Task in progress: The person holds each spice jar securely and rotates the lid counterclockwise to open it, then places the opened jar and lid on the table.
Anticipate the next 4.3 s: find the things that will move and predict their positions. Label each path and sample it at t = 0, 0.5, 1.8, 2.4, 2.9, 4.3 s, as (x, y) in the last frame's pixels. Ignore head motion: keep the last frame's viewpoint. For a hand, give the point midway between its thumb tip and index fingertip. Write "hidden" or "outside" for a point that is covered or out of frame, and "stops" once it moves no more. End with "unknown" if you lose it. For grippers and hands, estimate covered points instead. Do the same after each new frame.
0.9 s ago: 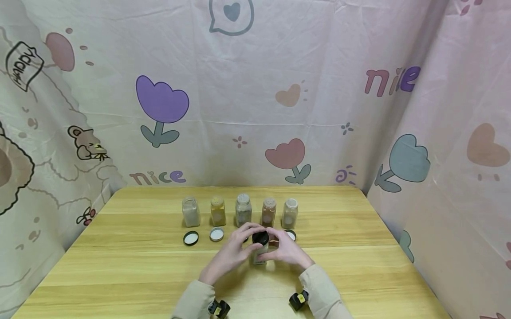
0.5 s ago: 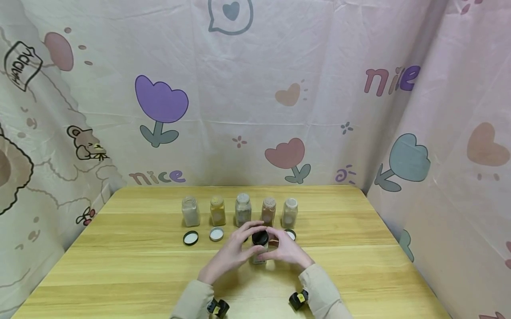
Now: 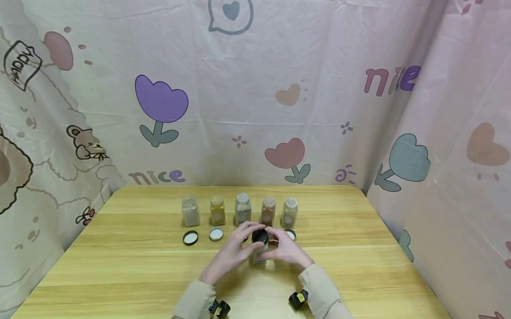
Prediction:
glass jar of pale spice: (259, 252) (259, 252) (259, 252) (259, 252) (267, 252) (312, 234)
left hand: (259, 238) (259, 240) (261, 240) (262, 237) (257, 229) (263, 250)
right hand: (251, 249) (250, 248) (251, 249) (251, 249) (259, 253) (305, 236)

